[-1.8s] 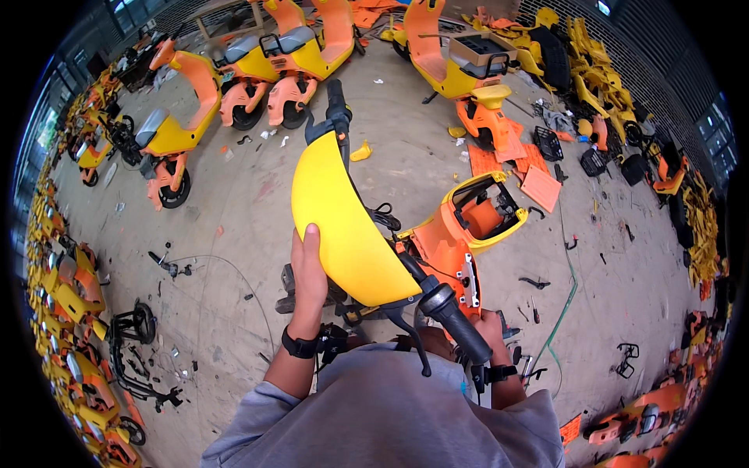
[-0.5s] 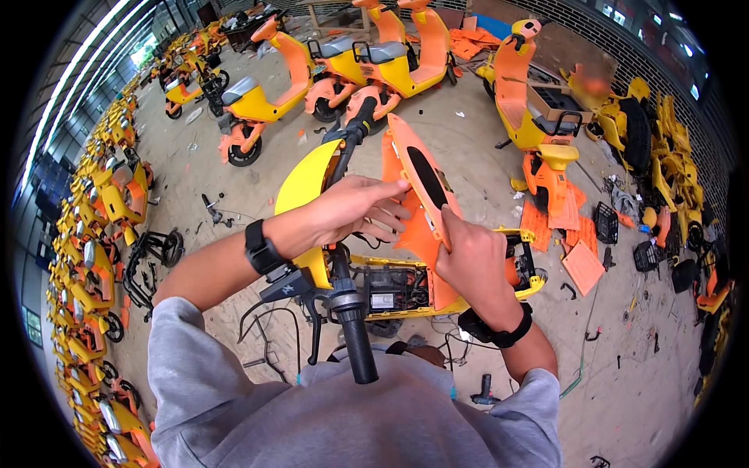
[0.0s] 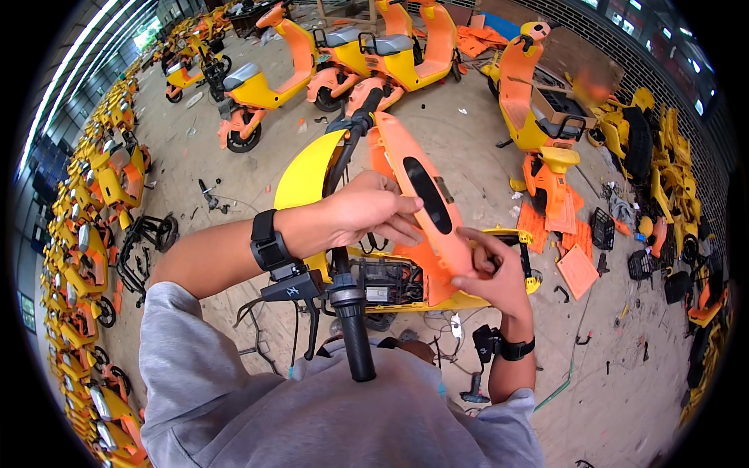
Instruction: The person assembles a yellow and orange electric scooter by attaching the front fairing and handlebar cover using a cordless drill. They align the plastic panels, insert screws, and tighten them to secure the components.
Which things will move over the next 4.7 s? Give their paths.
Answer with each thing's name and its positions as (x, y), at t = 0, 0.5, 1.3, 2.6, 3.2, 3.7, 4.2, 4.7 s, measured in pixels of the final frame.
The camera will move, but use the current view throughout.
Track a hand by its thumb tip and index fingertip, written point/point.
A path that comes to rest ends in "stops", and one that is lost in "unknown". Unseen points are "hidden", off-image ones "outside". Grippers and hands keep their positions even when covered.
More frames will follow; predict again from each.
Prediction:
orange handlebar cover with dark display window: (421, 205) (435, 216) (446, 239) (428, 251) (418, 233) (428, 226) (418, 219) (383, 193)
left hand: (422, 197)/(423, 207) (432, 201)/(425, 215) (281, 336)/(281, 343) (383, 272)/(387, 258) (395, 258)/(381, 239) (341, 322)/(343, 312) (282, 197)/(277, 188) (307, 193)/(296, 178)
right hand: (456, 275)/(466, 228) (466, 209)/(434, 213) (484, 228)/(454, 220) (460, 241)/(439, 248) (441, 224)/(420, 233) (454, 211)/(436, 217) (448, 190)/(431, 197) (396, 179)/(383, 189)

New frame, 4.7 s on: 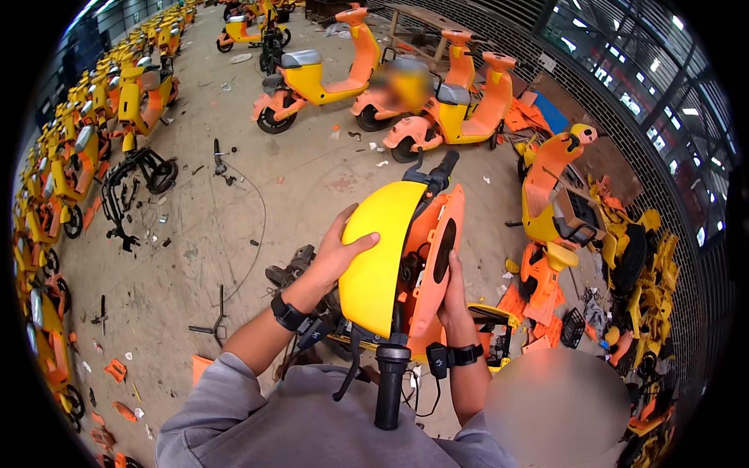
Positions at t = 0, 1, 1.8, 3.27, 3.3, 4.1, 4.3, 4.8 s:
orange handlebar cover with dark display window: (435, 257) (426, 263) (429, 265) (427, 265) (427, 265) (409, 256) (407, 252) (413, 256)
left hand: (376, 234)/(360, 209) (367, 235)/(351, 208) (378, 237)/(374, 206) (395, 203)/(400, 189) (394, 202)/(396, 187) (377, 275)/(349, 230) (384, 237)/(359, 199) (418, 220)/(379, 181)
right hand: (455, 251)/(434, 252) (439, 248)/(430, 275) (427, 253)/(442, 281) (428, 213)/(437, 235) (428, 216)/(437, 234) (412, 282)/(411, 269) (418, 269)/(411, 273) (422, 240)/(412, 246)

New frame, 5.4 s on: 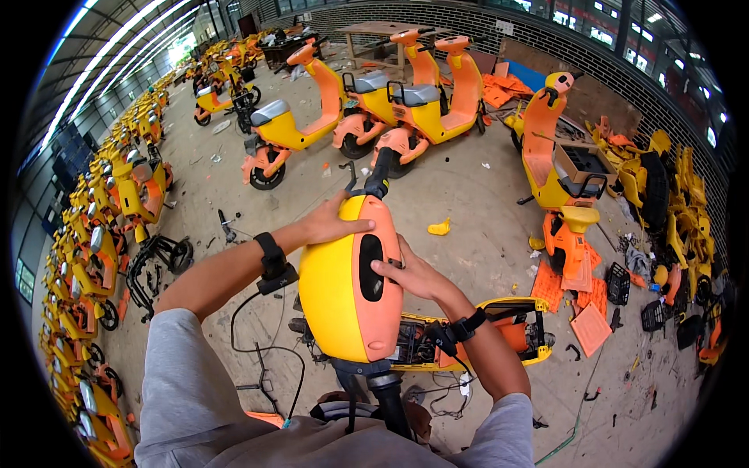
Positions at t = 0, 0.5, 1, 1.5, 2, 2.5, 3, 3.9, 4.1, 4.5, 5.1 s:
left hand: (371, 221)/(349, 197) (331, 215)/(331, 209) (263, 327)/(276, 326) (250, 399)/(256, 401) (240, 439)/(243, 440) (203, 395)/(205, 399) (207, 268)/(209, 271) (337, 184)/(339, 187) (371, 189)/(370, 198) (392, 213)/(390, 218) (450, 169)/(444, 177)
right hand: (374, 263)/(387, 234) (394, 254)/(397, 241) (444, 282)/(431, 287) (458, 401)/(457, 393) (367, 407)/(363, 405) (303, 355)/(301, 360) (292, 311)/(289, 316) (321, 280)/(314, 275) (341, 259)/(342, 256) (377, 216)/(379, 217) (356, 236)/(361, 237)

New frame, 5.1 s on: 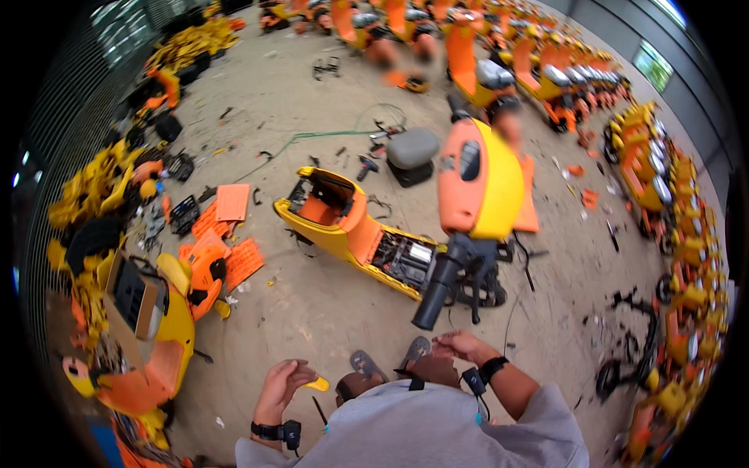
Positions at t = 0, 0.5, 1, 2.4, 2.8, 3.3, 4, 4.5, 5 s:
left hand: (294, 365)/(306, 363) (410, 356)/(426, 364) (376, 373)/(385, 373) (181, 208)/(184, 204) (198, 151)/(201, 151) (202, 138)/(205, 139) (229, 129)/(227, 131) (228, 130)/(226, 134) (238, 120)/(235, 122)
right hand: (439, 337)/(432, 340) (427, 376)/(426, 373) (380, 395)/(371, 388) (268, 195)/(266, 198) (279, 182)/(278, 184) (283, 174)/(281, 173) (324, 162)/(322, 163) (350, 179)/(354, 183) (352, 174)/(357, 177)

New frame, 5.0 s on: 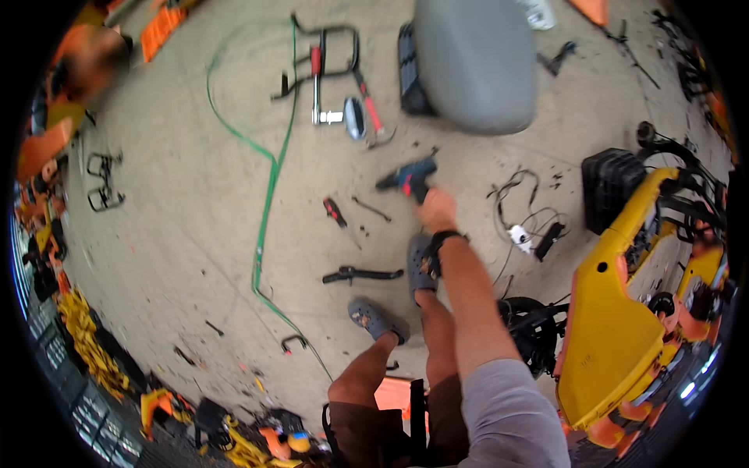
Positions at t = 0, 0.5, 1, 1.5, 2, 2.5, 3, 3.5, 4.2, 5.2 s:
blue and black cordless drill: (411, 178) (506, 422) outside outside outside outside (630, 455) (666, 425) hidden hidden
small screw: hidden hidden hidden hidden hidden hidden (654, 439) (676, 414) hidden hidden
left hand: (294, 460)/(299, 463) (228, 402)/(236, 406) (329, 394)/(319, 385) outside outside outside (655, 441)/(654, 436) unknown
right hand: (419, 207)/(428, 197) (484, 433)/(496, 415) outside outside outside outside (617, 453)/(619, 451) (655, 426)/(658, 422) unknown

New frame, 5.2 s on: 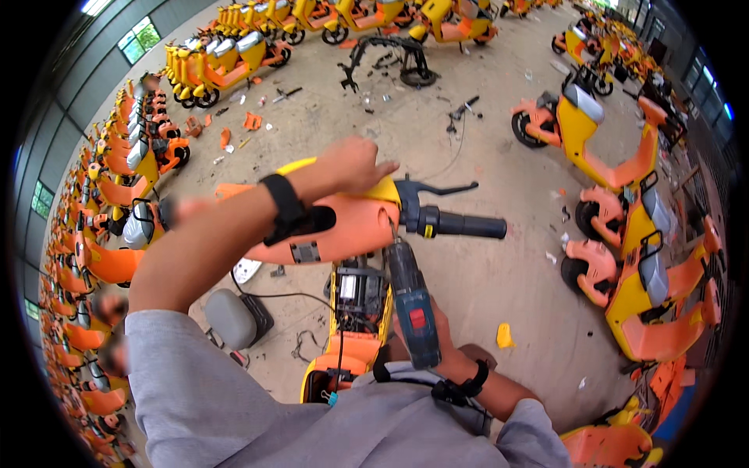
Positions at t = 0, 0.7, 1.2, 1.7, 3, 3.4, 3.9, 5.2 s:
blue and black cordless drill: (413, 304) (392, 297) (390, 297) (385, 293) (412, 333) (460, 307) (451, 309) (407, 424)
small screw: (390, 222) (383, 212) (384, 212) (380, 210) hidden hidden hidden hidden
left hand: (393, 165)/(364, 163) (395, 175)/(352, 167) (394, 176)/(352, 171) (394, 177)/(351, 172) (312, 337)/(320, 328) (289, 394)/(295, 390) (329, 423)/(331, 416) outside/(385, 467)
right hand: (399, 319)/(405, 304) (383, 321)/(400, 286) (386, 310)/(403, 290) (382, 311)/(400, 287) (408, 347)/(403, 343) (455, 329)/(455, 322) (458, 334)/(450, 327) (433, 429)/(425, 432)

